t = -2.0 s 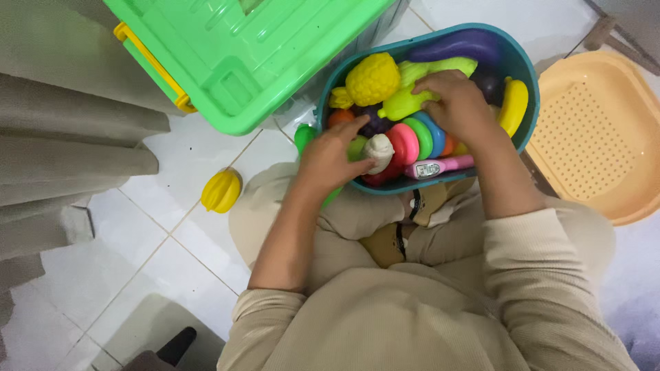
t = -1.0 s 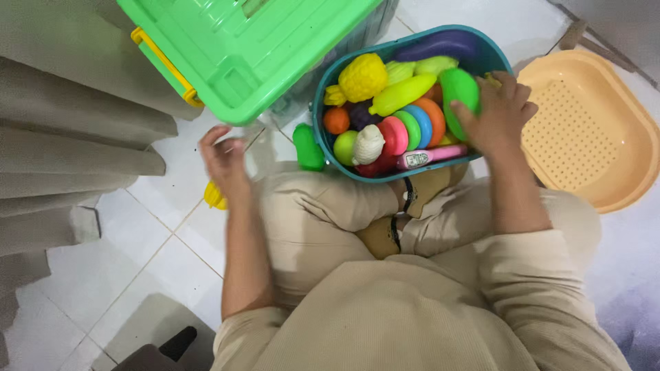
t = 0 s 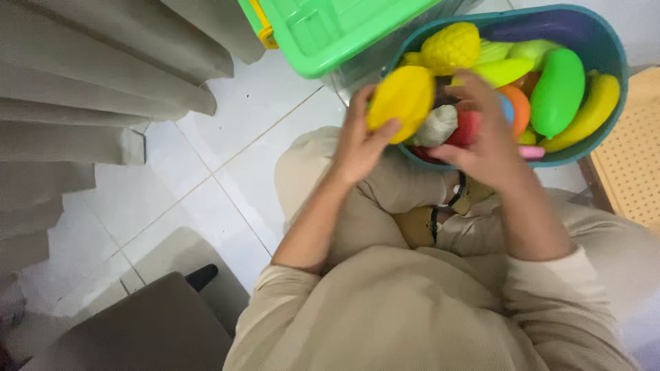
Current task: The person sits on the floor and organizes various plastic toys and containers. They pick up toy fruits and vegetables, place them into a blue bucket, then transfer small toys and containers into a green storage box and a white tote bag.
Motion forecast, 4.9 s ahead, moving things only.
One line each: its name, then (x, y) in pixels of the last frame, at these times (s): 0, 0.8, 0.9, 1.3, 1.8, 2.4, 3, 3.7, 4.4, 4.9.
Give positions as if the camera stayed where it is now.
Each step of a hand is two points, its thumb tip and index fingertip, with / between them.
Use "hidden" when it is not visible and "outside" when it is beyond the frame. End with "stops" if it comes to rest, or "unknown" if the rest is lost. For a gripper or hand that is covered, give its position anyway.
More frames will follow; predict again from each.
yellow toy starfruit: (401, 102) (412, 101) (414, 99) (427, 96) stops
green toy pepper: (383, 130) (383, 130) (364, 119) (381, 133) (366, 134) (610, 94) (518, 148) (481, 147) (646, 62) (503, 91)
yellow-green toy corn: (500, 72) (500, 72) (500, 72) (500, 72) (500, 72) (500, 72) (500, 72) (500, 72) (530, 81) (427, 73)
left hand: (390, 120)/(367, 88) (381, 116)/(375, 100) (365, 116)/(358, 102) (384, 127)/(362, 105) (371, 141)/(347, 109) (586, 120)/(587, 83) (447, 172)/(456, 148) (454, 168)/(436, 158) (521, 97)/(526, 67) (427, 88)/(425, 51)
right hand: (437, 153)/(465, 88) (427, 110)/(425, 72) (429, 108)/(427, 69) (467, 121)/(480, 85) (641, 155)/(657, 135) (568, 146)/(642, 85) (538, 166)/(534, 129) (497, 167)/(487, 135) outside (527, 104)/(531, 70)

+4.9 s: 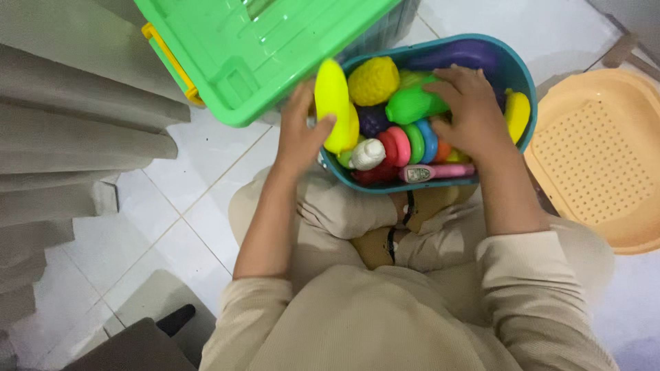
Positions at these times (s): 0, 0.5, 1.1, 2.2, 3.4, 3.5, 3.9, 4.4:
yellow toy starfruit: (345, 132) (345, 132) (345, 132) (345, 132) (344, 107) (344, 108) (349, 118) (351, 117)
green toy pepper: (418, 101) (423, 88) (429, 89) stops
yellow-green toy corn: (332, 99) (362, 158) (397, 178) (393, 177) (398, 180) (397, 182) (391, 191) (399, 187)
left hand: (332, 114)/(323, 79) (365, 172)/(354, 136) (368, 193)/(366, 179) (373, 162)/(369, 137) (366, 137)/(365, 99) (363, 138)/(361, 98) (351, 129)/(341, 96) (360, 135)/(339, 96)
right hand: (435, 116)/(431, 85) (409, 155)/(409, 104) (409, 196)/(410, 170) (418, 191)/(429, 177) (423, 191)/(432, 171) (424, 194)/(432, 173) (406, 200)/(398, 180) (412, 198)/(410, 176)

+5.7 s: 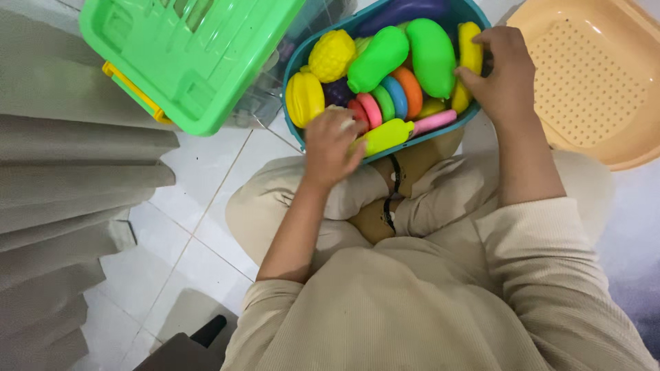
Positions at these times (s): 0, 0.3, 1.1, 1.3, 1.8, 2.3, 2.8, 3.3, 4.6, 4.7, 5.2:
yellow-green toy corn: (384, 137) (388, 134) (410, 48) (413, 63) (416, 65) (467, 66) (467, 66) (467, 66) (467, 66) (467, 66) hidden
yellow toy banana: (468, 65) (498, 35) (469, 2) (473, 39) (497, 47) (455, 126) (423, 130) (395, 143) (374, 129) hidden hidden
peach oval dimpled lid: (585, 80) (585, 80) (585, 80) (585, 80) (585, 80) (585, 80) (585, 80) (585, 80) (550, 44) (480, 93) (350, 68)
left hand: (363, 144)/(361, 123) (392, 150)/(390, 119) (406, 24)/(380, 13) (417, 35)/(395, 15) (423, 54)/(419, 30) (408, 127)/(411, 109) (410, 161)/(410, 137) (385, 167)/(384, 146) (312, 164)/(280, 137) (363, 203)/(305, 140) (267, 115)/(259, 116)
right hand: (464, 71)/(479, 45) (498, 52)/(514, 22) (480, 8)/outside (472, 26)/(480, 1) (492, 69)/(511, 46) (474, 141)/(452, 115) (443, 137)/(439, 115) (418, 148)/(406, 130) (530, 69)/(541, 55) (482, 64)/(490, 44) (412, 28)/outside

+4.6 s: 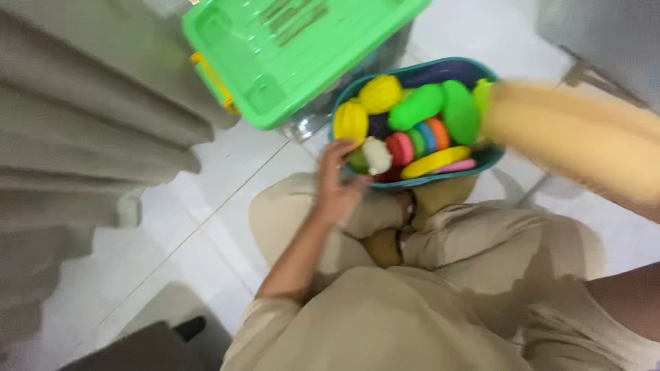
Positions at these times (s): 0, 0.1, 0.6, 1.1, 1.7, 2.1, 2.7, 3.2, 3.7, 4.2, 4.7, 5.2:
teal oval bucket: (417, 123) (417, 123) (417, 123) hidden hidden hidden hidden (509, 137) (456, 100) stops
peach oval dimpled lid: (577, 139) (514, 163) (410, 107) (436, 93) (470, 84) (475, 85) (491, 70) (566, 68) (501, 41) stops
green storage box lid: (297, 36) (297, 36) (297, 36) (297, 36) (297, 36) (297, 36) (297, 36) (297, 36) (231, 27) (261, 66) (304, 55) (304, 55)
clear storage box with yellow latches: (325, 103) (325, 103) (325, 103) (325, 103) (325, 103) (325, 103) (325, 103) (325, 103) (313, 79) (311, 104) (336, 93) (329, 97)
small green toy lime: hidden hidden outside outside outside outside outside outside outside (380, 73) hidden hidden
left hand: (368, 176)/(351, 144) (408, 222)/(381, 151) (332, 125)/(319, 125) (354, 114)/(336, 111) (361, 72)/(365, 73) (367, 73)/(365, 80) (385, 87)/(371, 74) (466, 118)/(462, 70) (279, 84)/(275, 61) (296, 154)/(297, 132) (196, 96)/(190, 95) (200, 119)/(213, 117)
right hand: (565, 153)/(574, 145) (535, 135)/(542, 122) (481, 92)/(504, 62) (507, 84)/(522, 77) (573, 71)/(554, 77) (572, 80)/(546, 90) (599, 76)/(575, 91) (517, 111)/(558, 76) (493, 91)/(506, 68) (372, 85)/(365, 67) (440, 22)/(453, 37) (422, 10)/(440, 20)

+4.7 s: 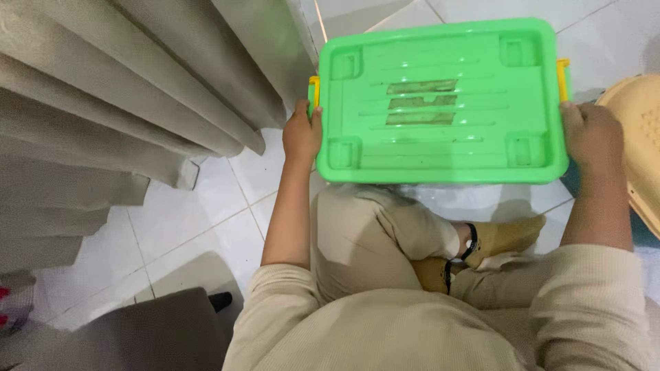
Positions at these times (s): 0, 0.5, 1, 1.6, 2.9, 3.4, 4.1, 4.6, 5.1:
green storage box lid: (438, 101) (428, 98) (442, 110) (476, 46) outside (585, 114) stops
clear storage box with yellow latches: (438, 139) (423, 139) (405, 113) stops
left hand: (318, 107)/(310, 104) (295, 125)/(305, 126) (318, 125)/(317, 117) (374, 0)/outside (440, 138)/(449, 130) (339, 135)/(326, 109) (344, 98)/(343, 92) (366, 131)/(369, 111) (435, 171)/(410, 141)
right hand: (567, 105)/(571, 120) (549, 90)/(560, 102) (549, 94)/(560, 120) (552, 97)/(552, 110) outside (626, 185)/(640, 175) (466, 188)/(461, 182) (497, 145)/(506, 131) (485, 130)/(501, 118)

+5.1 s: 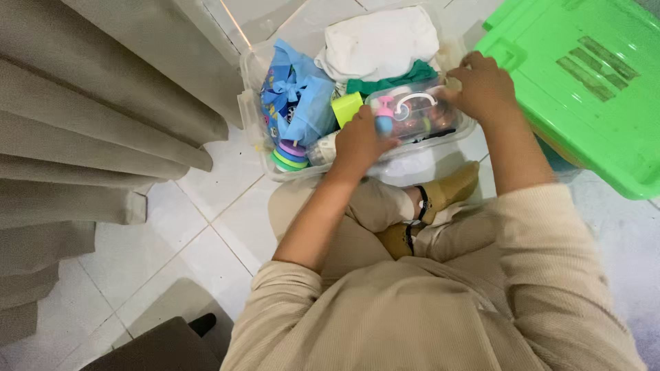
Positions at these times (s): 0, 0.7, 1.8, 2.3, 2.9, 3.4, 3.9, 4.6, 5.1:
small clear and teal container with white handle: (412, 112) (424, 105) (622, 86) (586, 84) stops
white tote bag with green handles: (379, 46) (379, 46) (379, 46) (378, 44) (372, 35) (552, 177) (589, 360) outside outside
left hand: (399, 143)/(370, 117) (389, 148)/(378, 116) (509, 140)/(521, 114) (345, 174)/(347, 161) (317, 194)/(318, 189) (370, 196)/(374, 189) (527, 348)/(538, 344) (635, 325)/(646, 308) (601, 323)/(641, 310)
right hand: (439, 93)/(452, 79) (434, 61)/(462, 62) outside (395, 86)/(387, 40) (387, 49)/(393, 17) (590, 183)/(584, 183) outside outside outside

